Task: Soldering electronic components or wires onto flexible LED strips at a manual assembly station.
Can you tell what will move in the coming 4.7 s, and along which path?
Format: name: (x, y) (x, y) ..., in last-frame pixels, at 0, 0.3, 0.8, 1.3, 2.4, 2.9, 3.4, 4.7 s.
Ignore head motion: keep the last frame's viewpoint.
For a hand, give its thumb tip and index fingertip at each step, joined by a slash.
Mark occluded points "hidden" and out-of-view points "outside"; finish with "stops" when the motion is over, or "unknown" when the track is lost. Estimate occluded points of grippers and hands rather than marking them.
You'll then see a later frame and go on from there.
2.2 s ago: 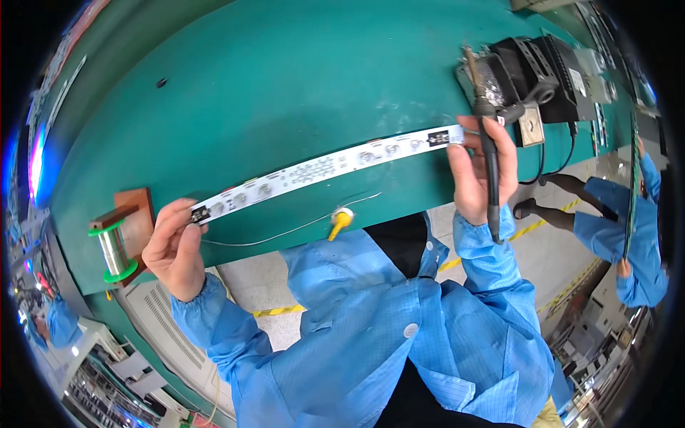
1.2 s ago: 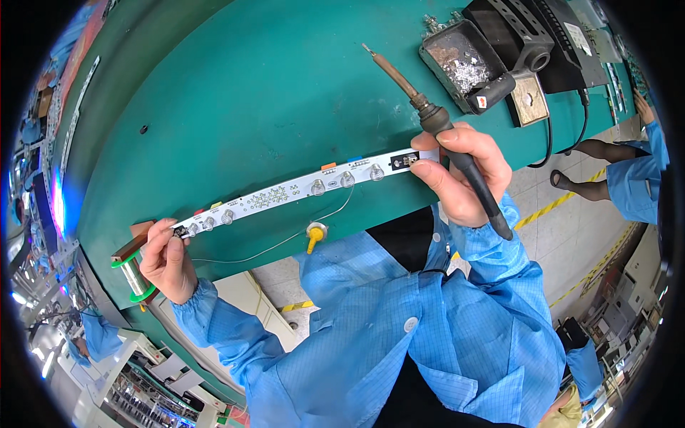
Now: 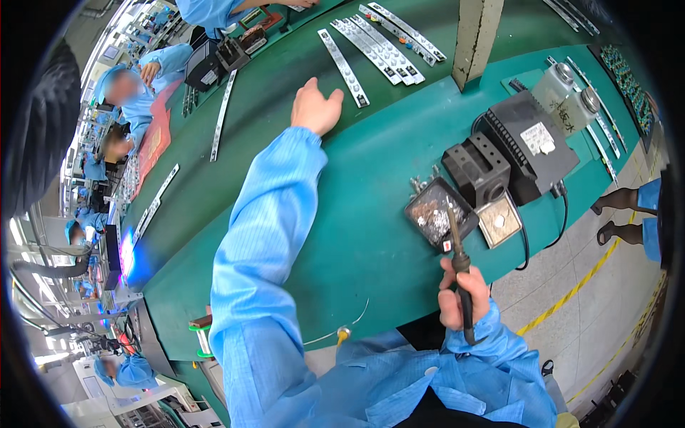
soldering iron: (462, 273) (461, 273) (463, 271) (467, 271) (425, 295) (422, 284) (425, 279) (396, 256)
white LED circuit strip: (387, 48) (387, 48) (349, 41) (283, 122) (309, 276) (310, 309) stops
white LED circuit strip: (377, 49) (377, 49) (346, 42) (276, 110) (318, 245) (320, 255) (283, 251) (325, 281)
white LED circuit strip: (366, 51) (366, 51) (342, 42) (272, 103) (321, 230) (323, 241) (278, 230) (305, 256)
white LED circuit strip: (344, 67) (344, 67) (345, 35) (268, 92) (300, 247) (310, 244) (264, 237) (304, 242)
left hand: (339, 91)/(308, 79) (390, 50)/(335, 52) (330, 71)/(316, 60) (283, 114)/(286, 95) (305, 288)/(313, 265) (308, 279)/(313, 268) (275, 263)/(286, 241) (269, 315)/(258, 305)
right hand: (442, 295)/(463, 272) (442, 300)/(462, 275) (439, 290)/(462, 273) (451, 290)/(470, 274) (407, 314)/(423, 300) (407, 295)/(415, 282) (411, 293)/(421, 275) (394, 272)/(383, 252)

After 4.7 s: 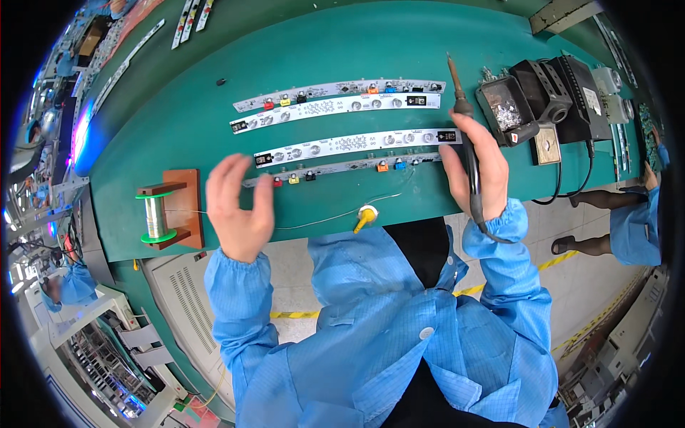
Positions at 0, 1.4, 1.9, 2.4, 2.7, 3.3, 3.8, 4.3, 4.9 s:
soldering iron: (466, 128) (493, 134) (488, 141) (494, 119) (472, 99) (486, 115) (463, 85) (467, 84) (475, 97)
white LED circuit strip: (342, 167) (350, 162) (357, 161) (354, 166) stops
white LED circuit strip: (334, 106) (334, 106) (334, 106) (334, 106) (340, 111) (354, 119) stops
left hand: (261, 178)/(250, 159) (243, 174)/(236, 168) (258, 180)/(246, 172) (228, 150)/(218, 142) (240, 122)/(236, 126) (255, 143)/(248, 135) (250, 94)/(249, 97) (249, 102)/(243, 115) (249, 110)/(245, 112)
right hand: (449, 150)/(458, 116) (472, 146)/(487, 118) (466, 152)/(481, 124) (469, 135)/(484, 102) (452, 107)/(461, 73) (467, 126)/(479, 96) (451, 86)/(451, 57) (454, 87)/(456, 61) (463, 103)/(466, 78)

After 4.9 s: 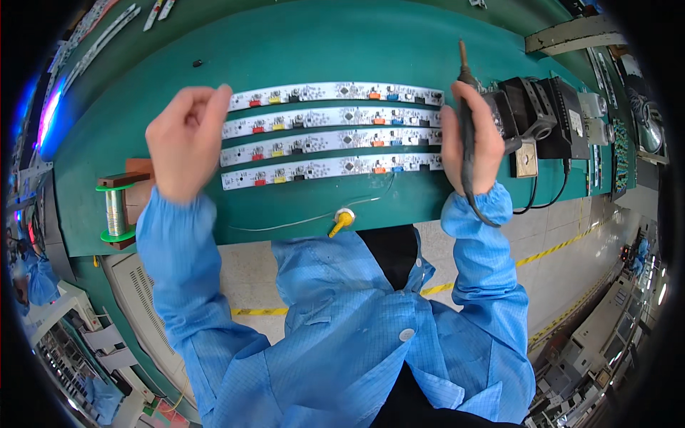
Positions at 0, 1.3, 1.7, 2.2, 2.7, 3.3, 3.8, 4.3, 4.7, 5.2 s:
soldering iron: (466, 107) (488, 170) (484, 167) (483, 162) (521, 187) (479, 183) (507, 184) (508, 174) (516, 158) (469, 144)
white LED circuit strip: (332, 167) (332, 167) (332, 167) (332, 167) (332, 167) (332, 168) (356, 177) (356, 172) (319, 90) hidden
left hand: (225, 97)/(219, 100) (393, 198)/(388, 197) (394, 195)/(388, 196) (394, 192)/(391, 194) (393, 201)/(390, 202) (231, 191)/(223, 181) (200, 194)/(201, 177) (234, 205)/(228, 177) (150, 129)/(167, 121) (225, 153)/(220, 157)
right hand: (452, 111)/(460, 88) (502, 170)/(495, 155) (493, 172)/(485, 154) (493, 166)/(483, 149) (535, 202)/(528, 182) (463, 176)/(477, 153) (470, 189)/(506, 187) (483, 181)/(510, 167) (497, 174)/(521, 154) (447, 156)/(467, 125)

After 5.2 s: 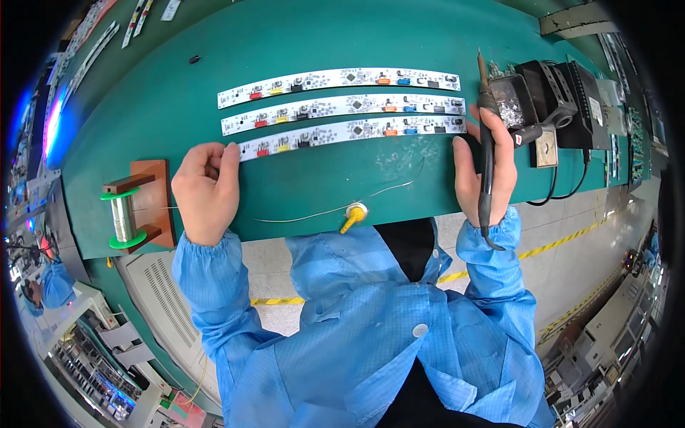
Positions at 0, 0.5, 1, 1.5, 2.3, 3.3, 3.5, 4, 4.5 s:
soldering iron: (487, 131) (495, 141) (491, 140) (504, 163) (497, 152) (523, 159) (489, 142) (520, 154) (504, 155)
white LED circuit strip: (348, 131) (345, 153) (348, 153) (341, 154) (341, 154) (341, 154) (344, 155) (352, 164) (350, 164)
thin solder wire: (300, 218) (300, 218) (300, 218) (286, 224) (282, 216) (288, 219) stops
left hand: (231, 148)/(226, 152) (293, 181)/(291, 168) (295, 177)/(289, 163) (405, 193)/(409, 186) (405, 180)/(400, 181) (214, 165)/(205, 152) (233, 172)/(225, 161) (237, 195)/(226, 174) (221, 198)/(213, 172)
right hand: (464, 143)/(484, 110) (464, 159)/(489, 131) (463, 160)/(487, 131) (513, 169)/(506, 152) (508, 149)/(494, 140) (507, 173)/(524, 148) (467, 158)/(485, 125) (492, 166)/(520, 149) (472, 178)/(509, 150)

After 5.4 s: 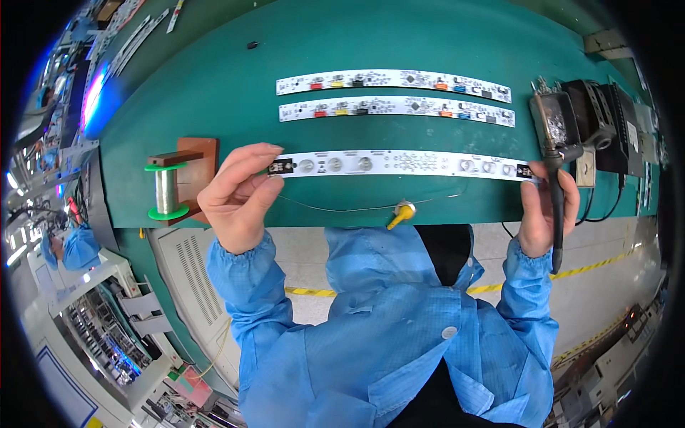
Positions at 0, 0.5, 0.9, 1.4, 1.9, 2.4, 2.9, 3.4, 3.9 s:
soldering iron: (554, 173) (559, 167) (532, 141) (540, 162) (547, 180) (541, 173) (542, 171) (542, 169) (565, 195)
white LED circuit strip: (409, 163) outside hidden hidden hidden hidden hidden hidden hidden
white LED circuit strip: (398, 105) (398, 105) (402, 124) (399, 150) stops
thin solder wire: (326, 210) (326, 210) (326, 210) (309, 208) (325, 204) (330, 202) (330, 201) (331, 200) (347, 208)
left hand: (275, 180)/(271, 157) (228, 65)/(220, 56) (282, 118)/(275, 125) (411, 209)/(423, 194) (453, 187)/(454, 184) (453, 179)/(450, 178) (455, 178)/(451, 177) (456, 179)/(452, 177) (338, 160)/(339, 145)
right hand: (526, 188)/(558, 168) (539, 185)/(563, 157) (506, 160)/(534, 126) (512, 180)/(541, 150) (559, 180)/(548, 165) (551, 170)/(540, 162) unknown

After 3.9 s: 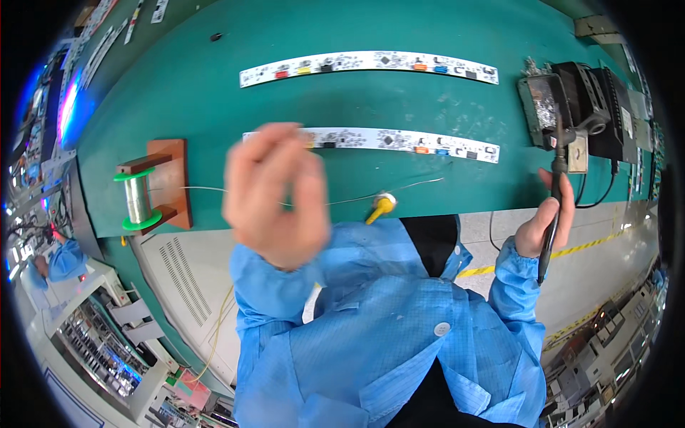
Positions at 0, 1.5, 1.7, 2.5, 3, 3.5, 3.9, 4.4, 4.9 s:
soldering iron: (558, 182) (543, 159) (541, 156) (561, 159) (513, 117) (539, 159) (527, 161) (548, 166) (544, 159)
white LED circuit strip: (375, 138) (386, 147) (383, 147) outside outside hidden hidden hidden hidden
white LED circuit strip: (371, 60) (371, 60) (371, 60) (371, 60) (373, 75) (376, 131) (378, 132) (387, 152) (372, 147)
left hand: (306, 155)/(305, 139) (235, 176)/(228, 152) (236, 169)/(229, 147) (184, 76)/(176, 64) (252, 96)/(257, 76) (255, 139)/(254, 114) (253, 140)/(250, 124) (239, 169)/(239, 148) (220, 174)/(217, 155)
right hand: (552, 198)/(564, 173) (506, 175)/(543, 155) (502, 180)/(540, 162) (548, 176)/(562, 147) (488, 113)/(512, 75) (517, 174)/(538, 149) (505, 166)/(522, 142) (510, 171)/(545, 170) (505, 177)/(545, 159)

